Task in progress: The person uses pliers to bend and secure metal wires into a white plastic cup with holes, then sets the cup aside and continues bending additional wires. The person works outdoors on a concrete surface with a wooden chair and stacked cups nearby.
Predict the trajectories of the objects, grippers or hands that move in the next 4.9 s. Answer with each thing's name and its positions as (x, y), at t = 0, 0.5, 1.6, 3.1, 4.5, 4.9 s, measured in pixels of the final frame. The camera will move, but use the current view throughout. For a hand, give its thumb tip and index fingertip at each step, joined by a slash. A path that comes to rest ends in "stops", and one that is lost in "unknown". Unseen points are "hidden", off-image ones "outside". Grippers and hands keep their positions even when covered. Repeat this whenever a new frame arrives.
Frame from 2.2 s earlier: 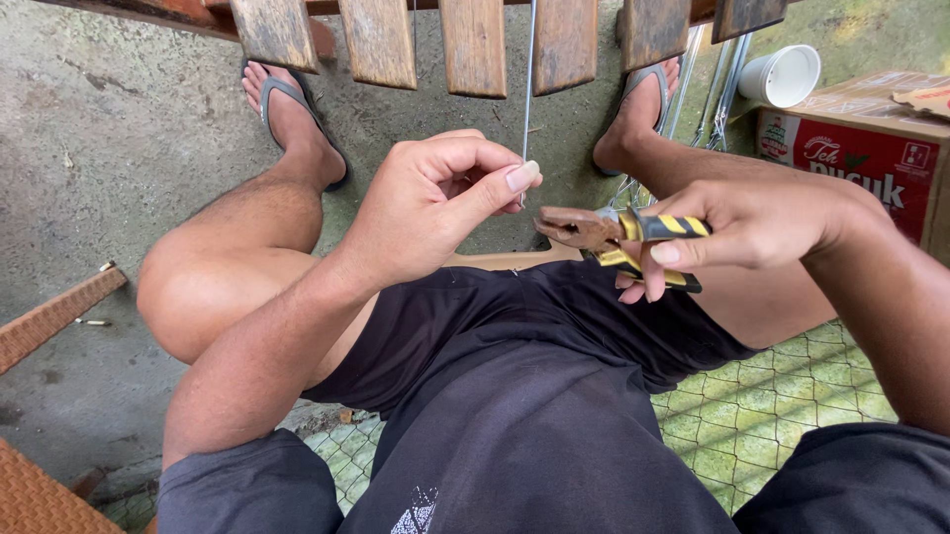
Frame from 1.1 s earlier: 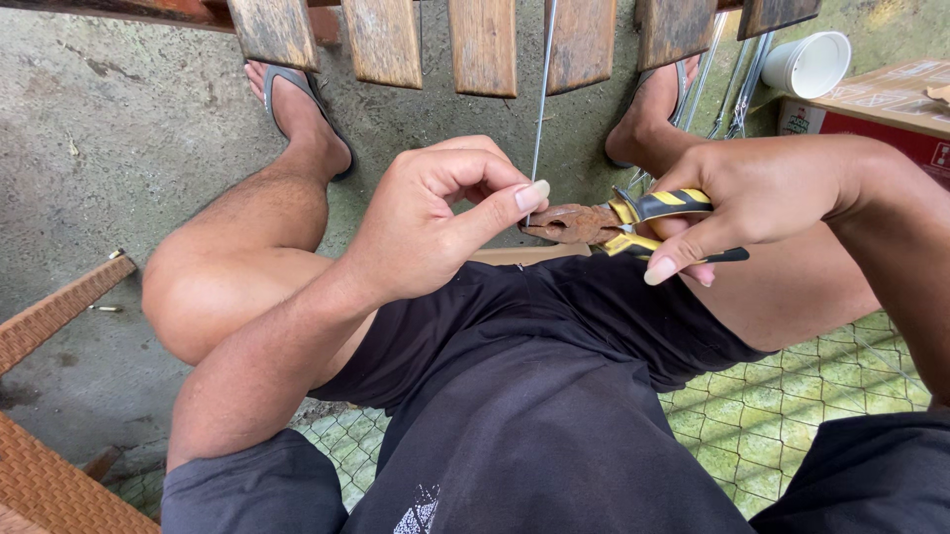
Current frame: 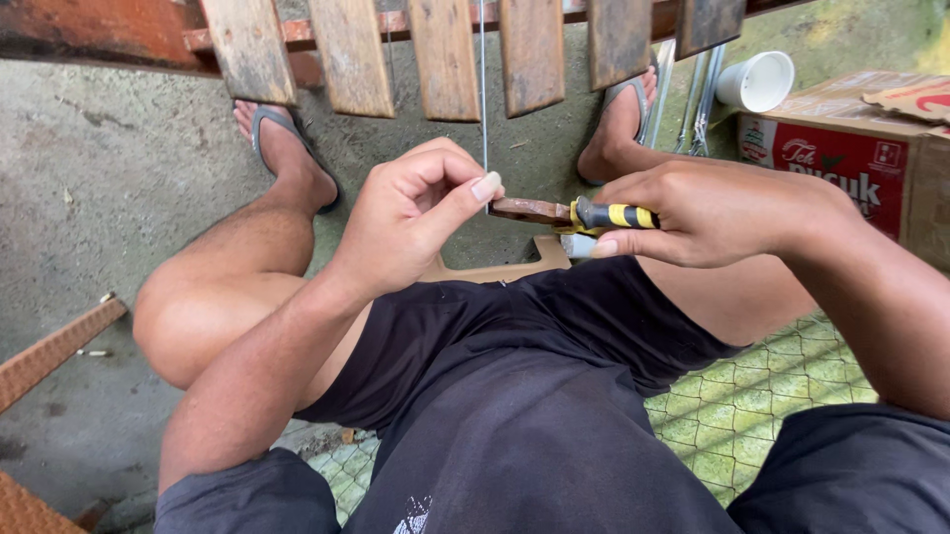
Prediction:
rusty pliers with yellow-black handles: (579, 215) outside outside outside stops
thin metal wire: (484, 101) (484, 29) outside outside outside outside
left hand: (487, 187)/(490, 198) (492, 177)/(497, 169) (521, 166)/(527, 166) (486, 131)/(515, 137) (410, 15)/outside (420, 32)/outside
right hand: (610, 257)/(614, 231) outside outside outside outside outside

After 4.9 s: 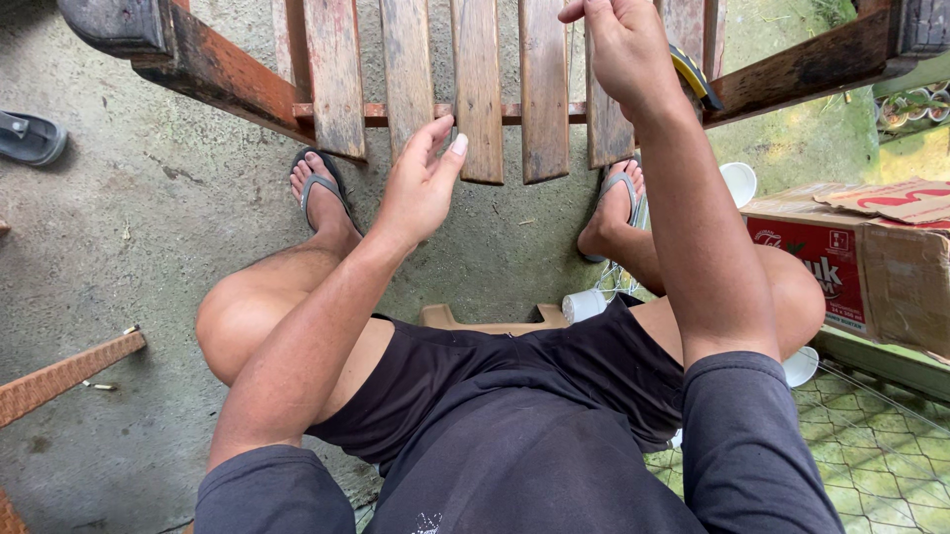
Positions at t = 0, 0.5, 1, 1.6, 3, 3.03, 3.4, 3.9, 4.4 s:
rusty pliers with yellow-black handles: (684, 70) (684, 70) (652, 63) (659, 54) (626, 312) (626, 312) (625, 313) (627, 311) (631, 308)
thin metal wire: (450, 111) (457, 154) stops
thin metal wire: (566, 52) (541, 111) (531, 121) (518, 88) (553, 211) stops
left hand: (461, 141)/(450, 114) (544, 190)/(549, 151) (530, 199)/(548, 182) (515, 205)/(532, 187) (546, 280)/(555, 288) stops
right hand: outside/(558, 13) (540, 11)/(516, 26) (643, 93)/(678, 39) (657, 92)/(692, 48) (642, 338)/(641, 316) (641, 340)/(641, 316) (647, 335)/(642, 316) (648, 332)/(643, 311) (657, 327)/(651, 304)

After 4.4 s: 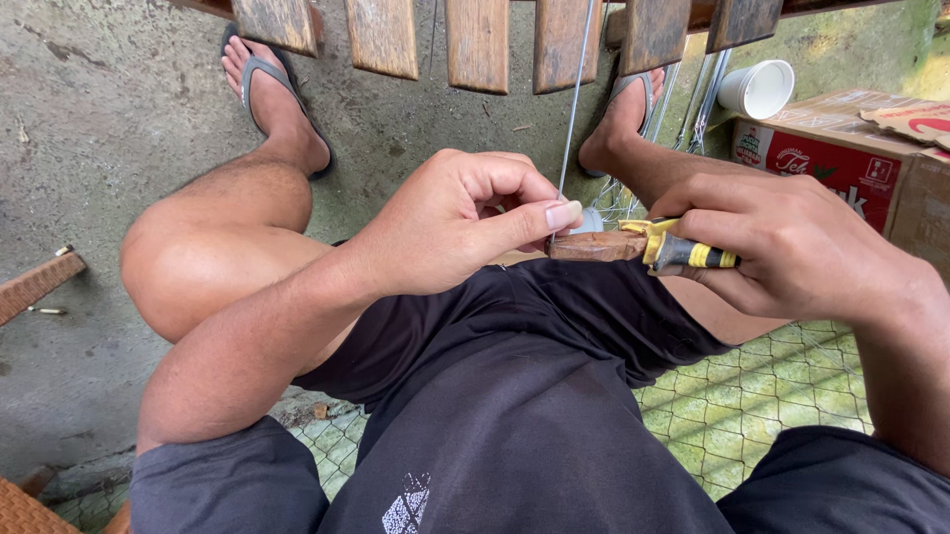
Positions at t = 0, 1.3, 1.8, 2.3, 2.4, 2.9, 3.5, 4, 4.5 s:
rusty pliers with yellow-black handles: (650, 245) (646, 240) (633, 231) (625, 233) (625, 231) (628, 216) (630, 249) (614, 266) (608, 262)
thin metal wire: (573, 119) (573, 112) (565, 101) (562, 102) (563, 101) (553, 99) (538, 138) (539, 142) (534, 151)
left hand: (563, 212)/(567, 227) (561, 212)/(564, 226) (557, 199)/(557, 213) (556, 202)/(550, 213) (556, 201)/(551, 212) (550, 188)/(548, 195) (531, 208)/(533, 212) (532, 214)/(533, 218) (528, 221)/(530, 226)
right hand: (679, 270)/(676, 243) (675, 255)/(674, 204) (656, 249)/(643, 206) (659, 240)/(655, 191) (662, 219)/(662, 182) (659, 187)/(689, 170) (646, 288)/(646, 283) (637, 270)/(666, 303) (633, 267)/(656, 300)

